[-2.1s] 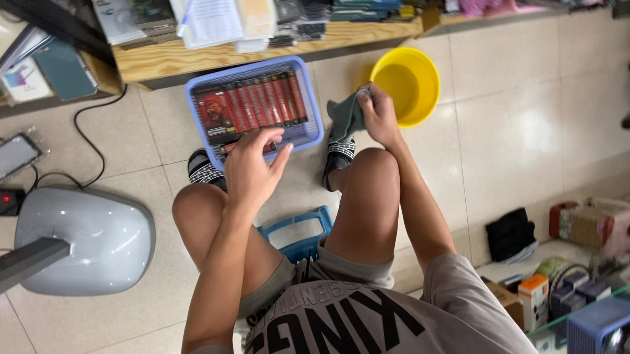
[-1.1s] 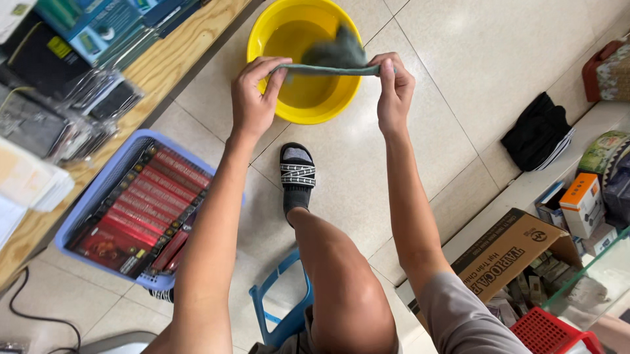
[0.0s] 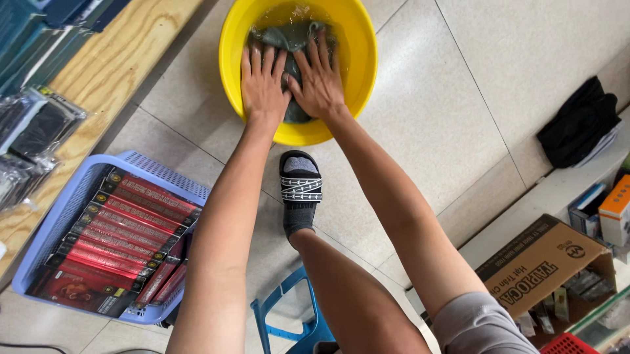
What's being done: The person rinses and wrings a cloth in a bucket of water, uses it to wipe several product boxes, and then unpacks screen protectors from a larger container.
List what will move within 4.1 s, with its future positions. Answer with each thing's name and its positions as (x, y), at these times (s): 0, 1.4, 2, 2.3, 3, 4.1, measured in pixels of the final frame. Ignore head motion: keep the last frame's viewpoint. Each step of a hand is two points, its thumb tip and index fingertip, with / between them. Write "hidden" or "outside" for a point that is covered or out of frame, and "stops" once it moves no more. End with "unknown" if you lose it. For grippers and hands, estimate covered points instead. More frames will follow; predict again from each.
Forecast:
green cloth: (292, 59) (236, 101) (244, 132) (249, 130) (259, 133) (231, 115)
left hand: (294, 86)/(287, 47) (255, 132)/(245, 118) (244, 114)/(258, 114) (250, 111)/(269, 109) (251, 110)/(265, 114) (229, 122)/(218, 126)
right hand: (286, 75)/(293, 46) (231, 103)/(227, 82) (238, 157)/(250, 167) (235, 101)/(250, 111) (253, 93)/(261, 117) (242, 94)/(243, 80)

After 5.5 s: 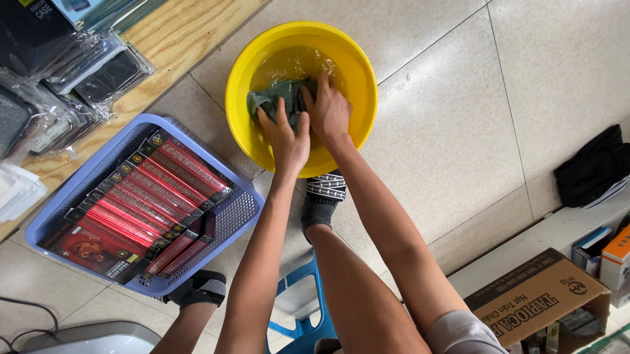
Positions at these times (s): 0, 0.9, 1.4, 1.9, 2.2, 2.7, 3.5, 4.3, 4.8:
green cloth: (281, 100) (328, 121) (296, 114) (303, 113) (309, 115) (297, 128) (313, 120) (315, 122) (299, 133)
left hand: (299, 114)/(280, 97) (317, 136)/(317, 130) (301, 109)/(301, 94) (328, 105)/(324, 94) (294, 97)/(293, 92) (276, 94)/(291, 86) (330, 93)/(353, 97) (289, 83)/(301, 72) (299, 88)/(320, 121)
right hand: (305, 91)/(315, 78) (368, 82)/(363, 95) (321, 104)/(325, 112) (310, 119)/(309, 106) (309, 119)/(317, 97) (327, 132)/(321, 108) (304, 149)/(310, 150) (324, 114)/(323, 120) (294, 159)/(308, 160)

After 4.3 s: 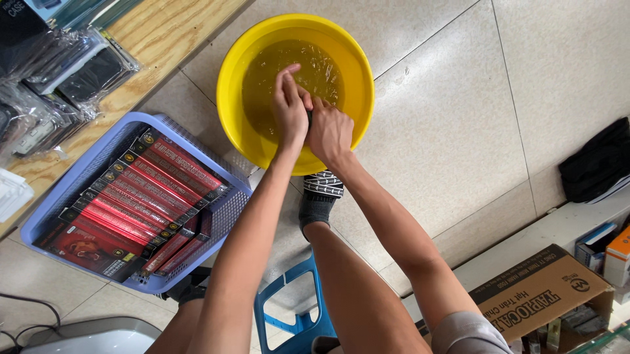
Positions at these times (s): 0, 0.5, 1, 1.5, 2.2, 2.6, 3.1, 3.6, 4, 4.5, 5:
green cloth: (309, 118) (290, 131) (298, 118) (312, 128) (310, 102) (318, 123) (312, 126) (303, 121) (304, 117) (289, 158) (314, 126)
left hand: (280, 78)/(293, 67) (289, 84)/(311, 118) (298, 62)/(323, 90) (312, 73)/(322, 54) (293, 102)/(306, 83) (315, 117)/(320, 111) (300, 112)/(302, 117) (288, 130)/(289, 123) (290, 129)/(294, 107) (271, 47)/(268, 39) (310, 119)/(283, 113)
right hand: (319, 110)/(318, 116) (285, 157)/(300, 158) (298, 133)/(310, 143) (300, 130)/(316, 132) (303, 122)/(322, 131) (306, 145)/(311, 143) (314, 137)/(326, 134) (317, 120)/(322, 121) (317, 121)/(316, 113) (283, 173)/(288, 162) (303, 146)/(311, 122)

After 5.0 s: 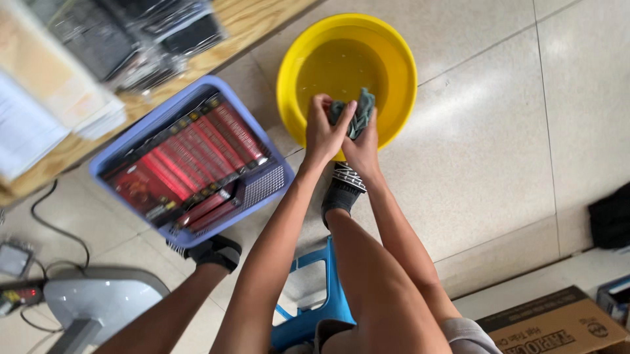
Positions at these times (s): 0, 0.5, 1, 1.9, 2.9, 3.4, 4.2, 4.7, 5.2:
green cloth: (354, 113) (344, 206) (155, 336) outside outside outside outside outside outside
left hand: (353, 104)/(329, 98) (322, 208)/(320, 210) (174, 324)/(168, 295) outside outside outside outside/(25, 341) outside outside
right hand: (340, 131)/(351, 110) (354, 200)/(347, 195) outside/(124, 350) outside outside outside/(97, 318) outside outside (151, 344)/outside

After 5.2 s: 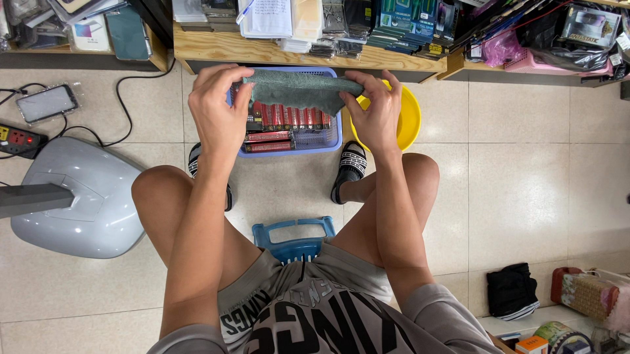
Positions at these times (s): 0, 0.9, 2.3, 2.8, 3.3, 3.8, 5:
green cloth: (295, 91) (310, 92) (303, 92) (291, 99) (308, 101) (317, 99) (372, 107)
red and black gorilla box: (242, 95) (242, 95) (242, 95) (242, 95) (242, 95) (242, 95) (254, 98)
left hand: (251, 81)/(254, 73) (255, 72)/(248, 97) (259, 82)/(268, 72) (283, 90)/(294, 81) (318, 129)/(338, 122) (336, 153)/(349, 143) (263, 117)/(238, 106)
right hand: (342, 95)/(346, 76) (372, 78)/(363, 91) (364, 68)/(360, 91) (316, 111)/(315, 115) (307, 121)/(291, 121) (339, 148)/(324, 145) (382, 145)/(367, 137)

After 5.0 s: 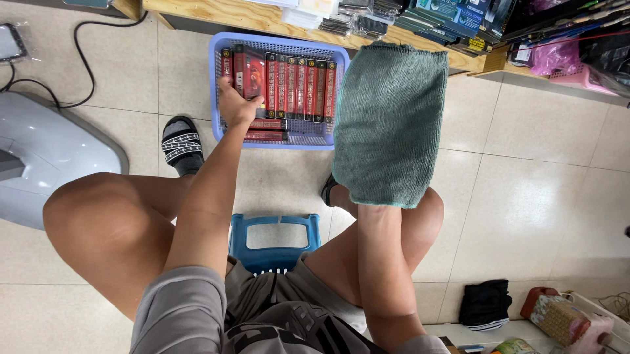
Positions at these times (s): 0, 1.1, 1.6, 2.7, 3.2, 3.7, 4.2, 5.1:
green cloth: (390, 125) (288, 153) (355, 129) (347, 152) (341, 154) (340, 153) (355, 138) (373, 126)
red and black gorilla box: (250, 79) (295, 101) (316, 178) (322, 188) (278, 127) (305, 156) (287, 134) (322, 182)
left hand: (259, 101)/(230, 84) (243, 147)/(292, 151) (296, 178)/(313, 137) (300, 189)/(318, 145) (259, 146)/(245, 114) (293, 164)/(279, 114) (267, 145)/(251, 101) (302, 179)/(297, 135)
right hand: (393, 174)/(376, 158) (275, 190)/(290, 128) (384, 120)/(351, 97) (378, 144)/(355, 101) (369, 144)/(359, 102) (345, 149)/(382, 99) (365, 145)/(330, 121) (381, 139)/(372, 104)

